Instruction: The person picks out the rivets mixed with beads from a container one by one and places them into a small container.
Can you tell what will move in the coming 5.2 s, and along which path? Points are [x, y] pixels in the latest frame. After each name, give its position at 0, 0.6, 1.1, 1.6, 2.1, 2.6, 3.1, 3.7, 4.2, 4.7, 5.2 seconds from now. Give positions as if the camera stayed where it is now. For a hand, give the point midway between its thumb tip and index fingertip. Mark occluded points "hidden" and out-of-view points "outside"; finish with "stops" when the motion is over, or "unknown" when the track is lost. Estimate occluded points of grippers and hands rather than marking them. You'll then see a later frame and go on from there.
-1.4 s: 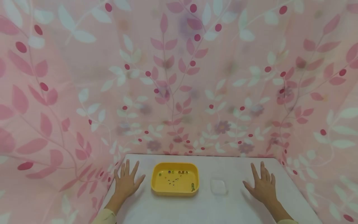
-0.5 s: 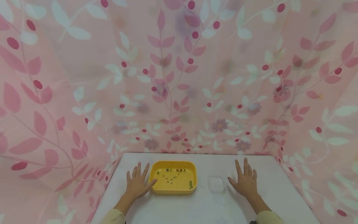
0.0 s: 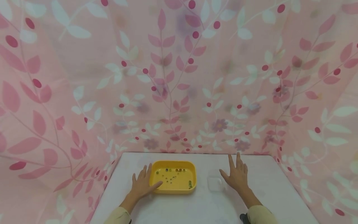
right hand: [224, 164] [205, 163] [197, 166] [196, 171] [189, 170] [181, 171] [178, 171] [176, 175] [175, 172] stops

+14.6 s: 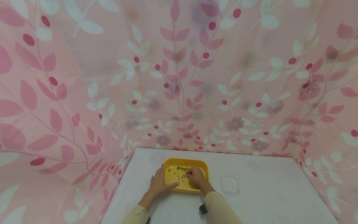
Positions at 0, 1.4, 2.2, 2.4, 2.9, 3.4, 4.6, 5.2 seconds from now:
small metal rivet: [185, 175] [186, 171] [188, 170] [187, 169] [189, 167] [191, 169] [202, 165] [206, 168]
right hand: [185, 177] [186, 174] [187, 172] [186, 170] [188, 168] [190, 169] [201, 167] [205, 169]

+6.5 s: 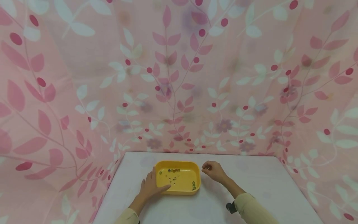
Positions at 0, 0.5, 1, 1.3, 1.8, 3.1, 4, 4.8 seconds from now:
small metal rivet: [202, 170] [206, 170] [209, 170] [212, 170] [214, 171] [222, 176] stops
right hand: [202, 170] [205, 170] [209, 171] [211, 171] [214, 172] [222, 177] stops

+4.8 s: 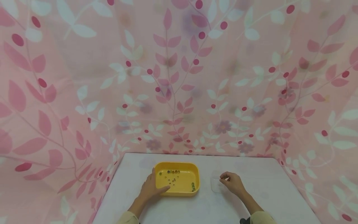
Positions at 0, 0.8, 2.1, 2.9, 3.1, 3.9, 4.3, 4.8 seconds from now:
right hand: [220, 180] [219, 181] [218, 182] [219, 178] [220, 178] [219, 180] [218, 179] [223, 171]

